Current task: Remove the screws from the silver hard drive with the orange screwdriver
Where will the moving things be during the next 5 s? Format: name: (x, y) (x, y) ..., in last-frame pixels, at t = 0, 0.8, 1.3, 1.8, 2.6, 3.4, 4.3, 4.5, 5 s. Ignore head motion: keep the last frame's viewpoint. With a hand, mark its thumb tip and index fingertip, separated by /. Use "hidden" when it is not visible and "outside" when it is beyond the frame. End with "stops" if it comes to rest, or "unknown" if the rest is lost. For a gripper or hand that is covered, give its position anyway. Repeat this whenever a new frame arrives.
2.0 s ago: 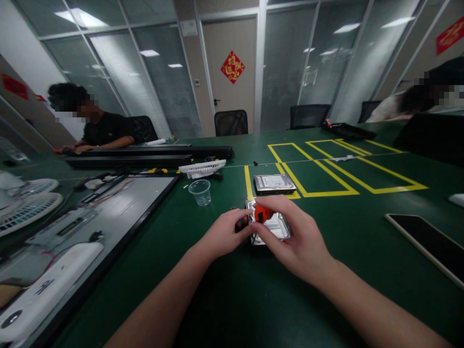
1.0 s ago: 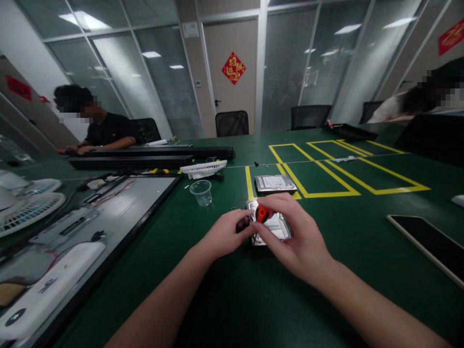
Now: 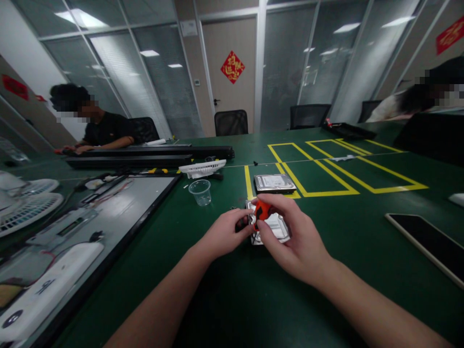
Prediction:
right hand: (261, 225)/(257, 198) (258, 227)/(250, 206) (258, 227)/(253, 206) (259, 226)/(252, 204) (261, 230)/(250, 204) (258, 230)/(251, 208) (261, 227)/(251, 204) (257, 229)/(252, 205) (258, 229)/(256, 206)

